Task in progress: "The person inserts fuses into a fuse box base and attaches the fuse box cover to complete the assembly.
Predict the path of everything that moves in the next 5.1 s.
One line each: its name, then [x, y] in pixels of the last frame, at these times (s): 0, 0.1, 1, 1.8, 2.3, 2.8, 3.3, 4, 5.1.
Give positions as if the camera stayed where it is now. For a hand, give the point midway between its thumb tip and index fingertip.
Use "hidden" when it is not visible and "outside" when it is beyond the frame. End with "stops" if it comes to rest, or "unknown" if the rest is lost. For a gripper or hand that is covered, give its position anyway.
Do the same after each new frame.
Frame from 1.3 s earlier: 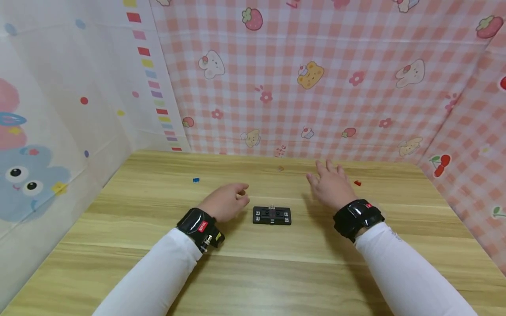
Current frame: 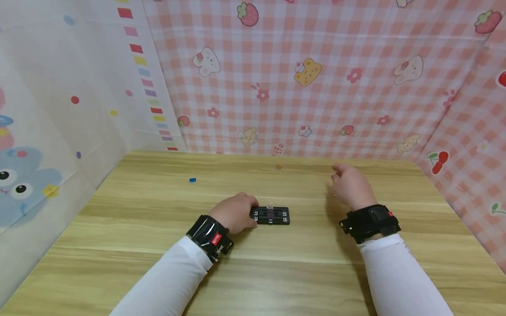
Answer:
yellow blade fuse: hidden hidden [335, 194] hidden hidden hidden hidden [313, 180] [284, 192]
right hand: [327, 169] [329, 174] [333, 195] [333, 200] [333, 199] [334, 198] [326, 189] [309, 178] [282, 190]

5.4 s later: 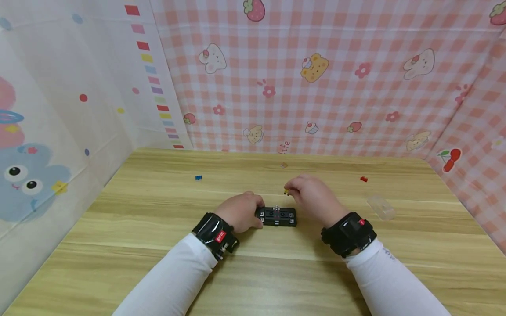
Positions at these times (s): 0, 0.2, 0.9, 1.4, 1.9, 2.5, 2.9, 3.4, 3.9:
yellow blade fuse: [286, 192] [283, 194] [272, 205] [271, 205] [269, 208] hidden hidden hidden hidden
right hand: [284, 189] [281, 192] [271, 201] [270, 203] [267, 205] stops

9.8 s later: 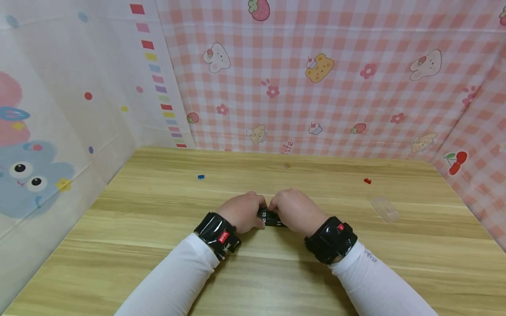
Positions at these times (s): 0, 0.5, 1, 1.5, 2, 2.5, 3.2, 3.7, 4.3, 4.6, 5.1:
right hand: [270, 209] [270, 210] [273, 207] [292, 191] [311, 182] [336, 174] [361, 171] stops

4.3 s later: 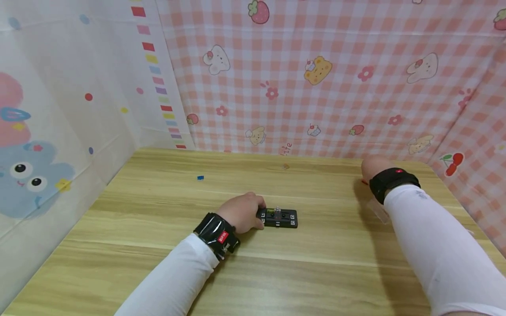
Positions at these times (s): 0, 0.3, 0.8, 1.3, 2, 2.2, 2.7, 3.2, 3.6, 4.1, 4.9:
red blade fuse: [364, 183] hidden hidden hidden hidden hidden hidden hidden hidden [317, 173] [296, 193]
right hand: [363, 174] [361, 173] [360, 173] [359, 169] [355, 172] [353, 171] [349, 169] [342, 168] [332, 171] [315, 173] [293, 190]

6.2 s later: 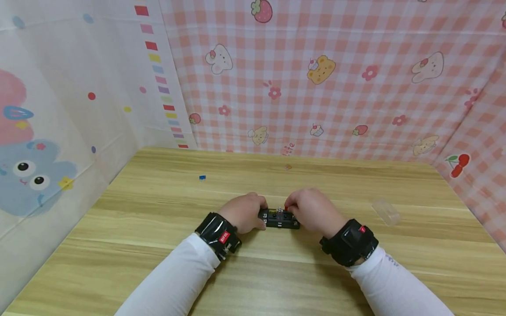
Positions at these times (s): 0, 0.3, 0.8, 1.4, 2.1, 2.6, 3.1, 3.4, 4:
right hand: [284, 208] [283, 209] [283, 209] [284, 210] [284, 210] [285, 210] [285, 211] [284, 211] [288, 218]

